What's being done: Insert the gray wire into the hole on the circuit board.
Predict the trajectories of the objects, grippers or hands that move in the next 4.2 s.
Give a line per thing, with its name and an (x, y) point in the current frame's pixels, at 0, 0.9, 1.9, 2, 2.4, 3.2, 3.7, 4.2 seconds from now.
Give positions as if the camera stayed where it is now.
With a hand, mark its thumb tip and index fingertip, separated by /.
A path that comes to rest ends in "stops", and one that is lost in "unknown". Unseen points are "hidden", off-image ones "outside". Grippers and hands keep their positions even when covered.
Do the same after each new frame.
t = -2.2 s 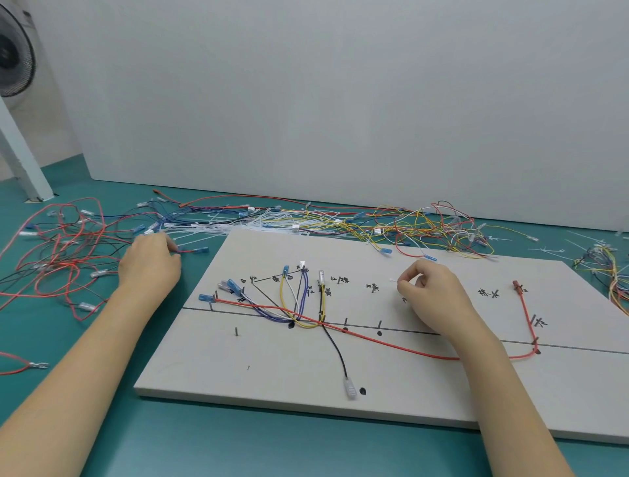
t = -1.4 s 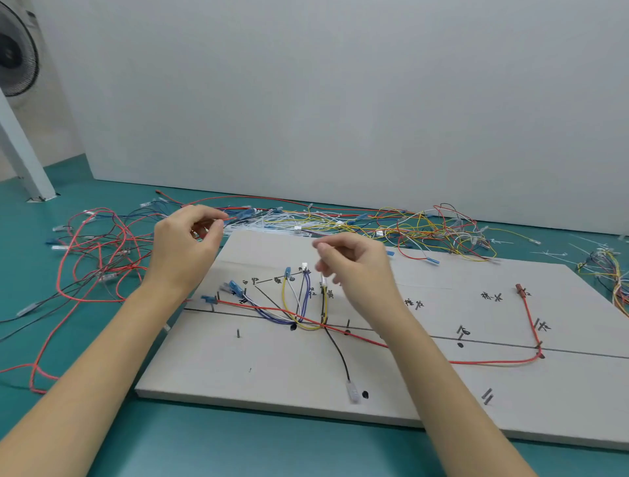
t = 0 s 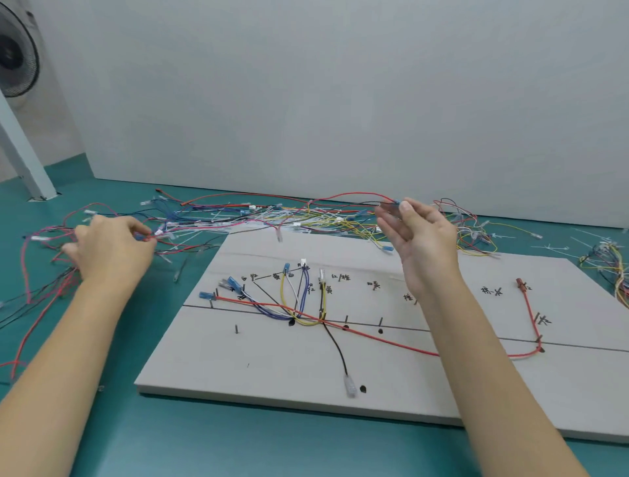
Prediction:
red and gray wire with connectors: (313, 202) (280, 267) (298, 193) (302, 190) (322, 190) (247, 214) (282, 201) (330, 208)
left hand: (148, 239)/(146, 233) (237, 220)/(208, 250) (198, 228)/(189, 253) (188, 232)/(181, 255) (199, 223)/(194, 251) (237, 248)/(224, 259) (242, 247)/(225, 265) (225, 244)/(216, 227)
right hand: (401, 206)/(402, 202) (350, 232)/(330, 230) (328, 198)/(312, 200) (351, 190)/(335, 192) (367, 201)/(354, 203) (225, 239)/(226, 236) (278, 197)/(272, 206) (346, 195)/(336, 198)

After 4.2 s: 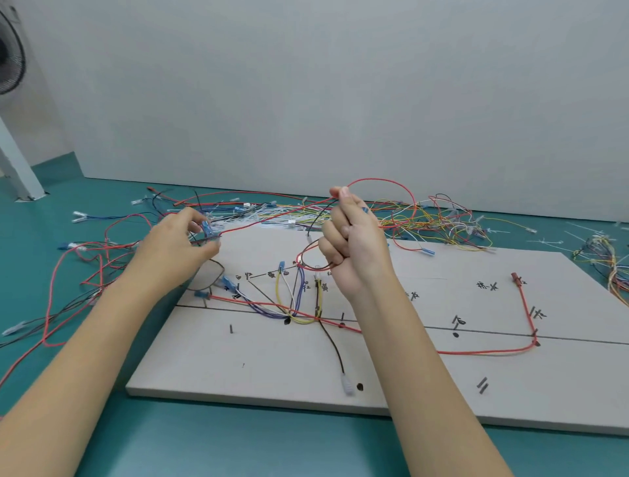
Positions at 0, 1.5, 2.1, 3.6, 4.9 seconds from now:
red and gray wire with connectors: (324, 205) (356, 235) (363, 237) (345, 215) (332, 268)
left hand: (219, 243)/(208, 226) (232, 255)/(242, 251) (172, 251)/(186, 251) (249, 211)/(252, 195) (239, 291)/(241, 293)
right hand: (340, 191)/(331, 194) (407, 217)/(418, 222) (421, 220)/(430, 231) (382, 210)/(378, 220) (346, 259)/(355, 253)

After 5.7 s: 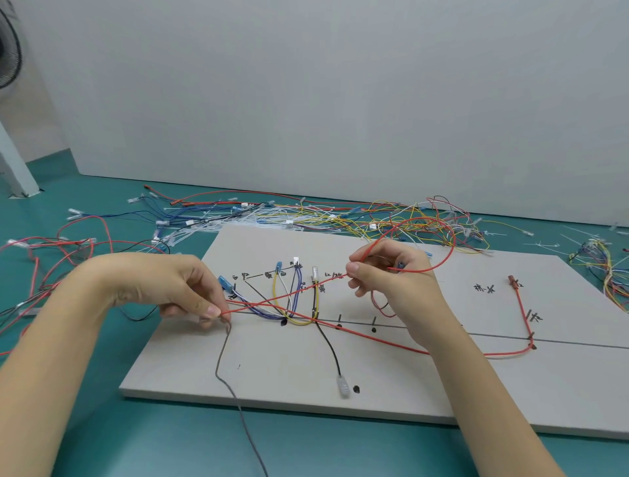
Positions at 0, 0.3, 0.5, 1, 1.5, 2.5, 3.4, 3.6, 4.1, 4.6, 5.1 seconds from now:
red and gray wire with connectors: (336, 278) (338, 281) (340, 281) (346, 283) (356, 298) (362, 309) (362, 308) (362, 307) (360, 306) (359, 313) (359, 318)
left hand: (220, 318)/(225, 324) (217, 324)/(218, 329) (217, 326)/(219, 331) (221, 332)/(225, 331) (245, 335)/(247, 329) (281, 314)/(286, 305) (286, 315)/(285, 314) (294, 327)/(285, 318) (285, 317)/(278, 313) (279, 309)/(281, 308) (281, 314)/(292, 311)
right hand: (350, 268)/(351, 262) (349, 274)/(351, 264) (349, 271)/(351, 262) (365, 259)/(364, 249) (374, 277)/(376, 270) (382, 293)/(378, 287) (378, 291)/(376, 284) (378, 290)/(376, 282) (377, 292)/(378, 286) (378, 301)/(368, 301) (379, 306)/(365, 305)

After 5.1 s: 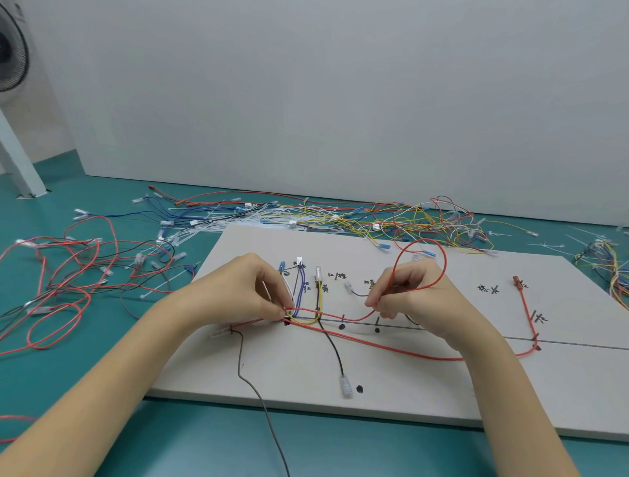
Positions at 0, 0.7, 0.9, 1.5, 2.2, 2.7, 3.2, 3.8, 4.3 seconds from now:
red and gray wire with connectors: (362, 318) (362, 320) (363, 320) (352, 295) (333, 286) (331, 286) (327, 286) (313, 270) (303, 283)
left hand: (284, 314)/(296, 311) (286, 310)/(304, 309) (290, 310)/(308, 313) (317, 314)/(316, 296) (317, 313)/(330, 276) (317, 313)/(327, 275) (317, 314)/(312, 271) (289, 288)/(296, 254) (292, 279)/(319, 281)
right hand: (382, 306)/(368, 305) (381, 309)/(365, 306) (376, 309)/(363, 307) (364, 277)/(364, 264) (329, 269)/(330, 267) (324, 255)/(325, 260) (323, 251)/(315, 259) (301, 262)/(309, 276) (301, 288)/(299, 297)

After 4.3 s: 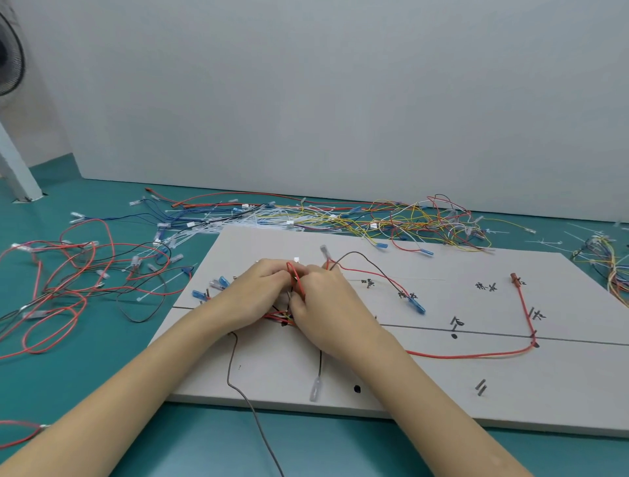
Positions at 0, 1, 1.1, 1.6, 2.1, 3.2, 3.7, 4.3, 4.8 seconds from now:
red and gray wire with connectors: (300, 283) (324, 315) (319, 311) (327, 323) (320, 341) (326, 335) (326, 330) (326, 330) (330, 340)
left hand: (289, 280)/(316, 281) (294, 280)/(325, 275) (294, 282)/(325, 274) (297, 276)/(322, 261) (296, 256)/(322, 259) (318, 273)/(317, 293) (319, 274)/(300, 299) (312, 273)/(299, 293) (280, 278)/(297, 300)
right hand: (298, 289)/(296, 298) (240, 366)/(247, 341) (269, 323)/(274, 340) (335, 283)/(331, 288) (326, 288)/(316, 287) (338, 283)/(340, 287) (324, 280)/(322, 287) (330, 281)/(324, 282) (330, 280)/(326, 280)

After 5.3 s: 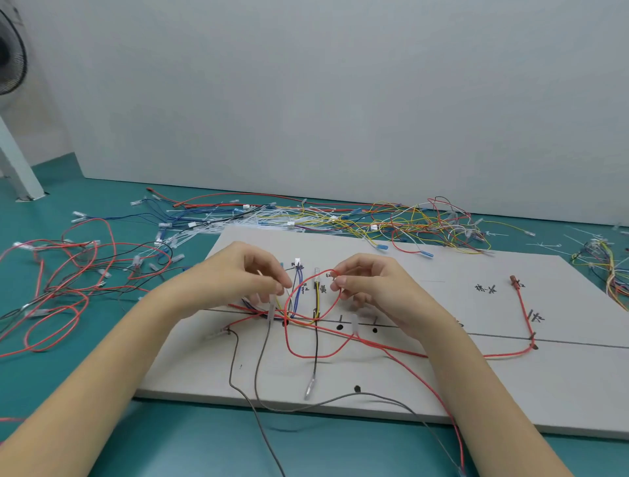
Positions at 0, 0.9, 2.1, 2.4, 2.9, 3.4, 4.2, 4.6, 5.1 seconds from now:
red and gray wire with connectors: (332, 344) (333, 344) (330, 355) (348, 341) (365, 329) (356, 330) (364, 321) (388, 297) (358, 302)
left hand: (277, 289)/(288, 289) (310, 318)/(310, 315) (294, 308)/(298, 308) (313, 314)/(321, 315) (316, 314)/(323, 313) (318, 314)/(322, 313) (330, 317)/(330, 317) (322, 315)/(325, 313) (320, 317)/(321, 313)
right hand: (338, 282)/(332, 276) (340, 284)/(336, 278) (291, 287)/(294, 308) (343, 282)/(332, 293) (372, 257)/(342, 257) (352, 273)/(332, 264) (363, 310)/(341, 305) (413, 255)/(410, 270) (362, 242)/(358, 243)

